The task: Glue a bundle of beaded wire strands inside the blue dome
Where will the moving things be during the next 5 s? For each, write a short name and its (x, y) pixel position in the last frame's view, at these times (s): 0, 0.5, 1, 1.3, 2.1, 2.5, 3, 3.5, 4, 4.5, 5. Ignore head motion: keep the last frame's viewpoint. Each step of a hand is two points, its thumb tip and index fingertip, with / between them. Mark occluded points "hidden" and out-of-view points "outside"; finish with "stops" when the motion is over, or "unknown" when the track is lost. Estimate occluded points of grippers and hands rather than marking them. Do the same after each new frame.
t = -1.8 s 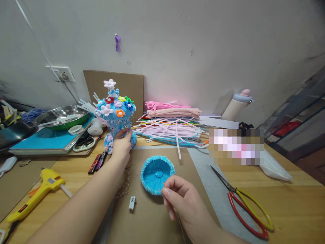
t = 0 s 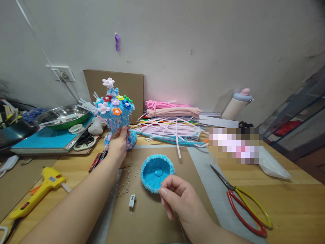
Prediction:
left hand: (125, 126)/(129, 129) (130, 126)/(130, 127) (122, 125)/(127, 126) (128, 127)/(130, 125) (126, 126)/(129, 125) (124, 124)/(128, 123) (125, 126)/(127, 125) (121, 132)/(120, 130) (139, 165)/(137, 159) (154, 195)/(157, 196) (154, 197)/(155, 193)

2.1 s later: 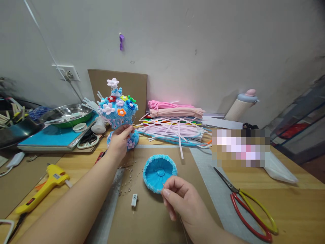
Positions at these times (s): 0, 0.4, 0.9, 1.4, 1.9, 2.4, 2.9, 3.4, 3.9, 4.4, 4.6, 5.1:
thin wire light string with white battery box: (164, 191) (163, 191) (163, 191) (164, 191) (165, 189) (162, 193) (162, 194) (160, 196) (161, 196) (160, 200) (160, 200) (161, 206)
left hand: (129, 125)/(132, 124) (128, 123)/(131, 123) (128, 126)/(130, 125) (124, 131)/(123, 129) (142, 165)/(140, 158) (157, 195)/(161, 196) (157, 196)/(158, 193) (154, 194)/(157, 200) (158, 196)/(160, 197) (160, 194)/(160, 194) (158, 196)/(160, 201) (153, 203)/(157, 212)
right hand: (160, 188)/(165, 196) (160, 188)/(164, 196) (160, 188)/(165, 196) (160, 188)/(165, 195) (161, 187)/(167, 195) (158, 189)/(165, 196) (160, 191)/(166, 199) (159, 192)/(164, 201) (160, 193)/(165, 202) (159, 202)/(166, 207) (161, 201)/(166, 207) (164, 209)/(169, 216)

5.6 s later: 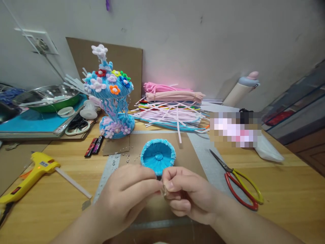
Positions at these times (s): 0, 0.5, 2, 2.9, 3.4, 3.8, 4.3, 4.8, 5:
thin wire light string with white battery box: (164, 190) (162, 195) (161, 179) (160, 183) (158, 178) (157, 177) (159, 175) stops
left hand: (151, 190)/(163, 188) (151, 188)/(157, 193) (156, 181)/(158, 180) (154, 183)/(153, 196) (161, 176)/(156, 178) (153, 168)/(149, 171) (160, 173)/(156, 176) (160, 173)/(156, 178) (159, 172)/(157, 175)
right hand: (166, 190)/(171, 188) (163, 197)/(169, 194) (161, 175)/(169, 183) (160, 181)/(167, 186) (158, 176)/(164, 184) (159, 173)/(161, 178) (158, 173)/(163, 181) (157, 175)/(164, 181) (159, 173)/(165, 178)

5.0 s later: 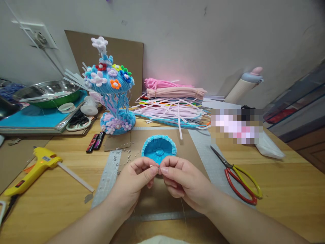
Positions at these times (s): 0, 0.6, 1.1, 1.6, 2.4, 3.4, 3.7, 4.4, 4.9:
thin wire light string with white battery box: (159, 169) (157, 169) (181, 158) (160, 172) (161, 170) (180, 182) (187, 175) (183, 157) (182, 159)
left hand: (160, 167)/(158, 170) (148, 154)/(147, 160) (141, 150)/(141, 154) (154, 165)/(152, 169) (160, 168)/(159, 171) (155, 161)/(153, 165) (160, 166)/(157, 171) (163, 172)/(161, 172) (161, 170)/(155, 175)
right hand: (160, 167)/(166, 172) (161, 170)/(162, 174) (244, 164)/(230, 177) (163, 170)/(164, 169) (161, 172)/(166, 178) (163, 166)/(161, 161) (159, 170)/(162, 171) (161, 167)/(164, 168) (158, 169)/(161, 171)

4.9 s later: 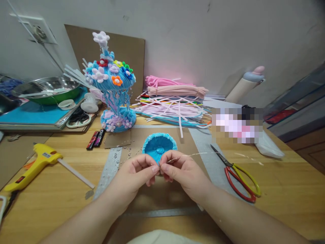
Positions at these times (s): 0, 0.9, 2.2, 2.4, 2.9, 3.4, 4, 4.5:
thin wire light string with white battery box: (183, 156) (186, 169) (187, 167) (189, 168) (192, 170) (192, 165) (186, 161) (191, 162)
left hand: (162, 167)/(156, 172) (162, 176)/(157, 179) (156, 167)/(158, 169) (155, 169)/(159, 170) (156, 170)/(159, 172) (154, 172)/(151, 169) (162, 164)/(156, 169) (162, 163)/(157, 167)
right hand: (160, 166)/(162, 168) (157, 171)/(161, 174) (163, 160)/(165, 170) (163, 162)/(166, 173) (163, 163)/(167, 175) (163, 163)/(168, 172) (160, 163)/(166, 170) (159, 165)/(162, 170)

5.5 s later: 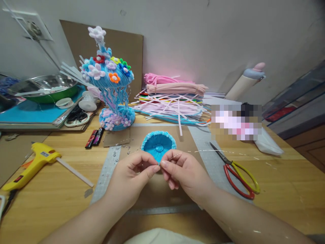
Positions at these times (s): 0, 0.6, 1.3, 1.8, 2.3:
thin wire light string with white battery box: (187, 152) (188, 145) (187, 146) (187, 145) (186, 143)
left hand: (159, 166)/(156, 169) (156, 163)/(153, 162) (157, 163)/(155, 166) (157, 167)/(158, 171) (157, 170)/(160, 170)

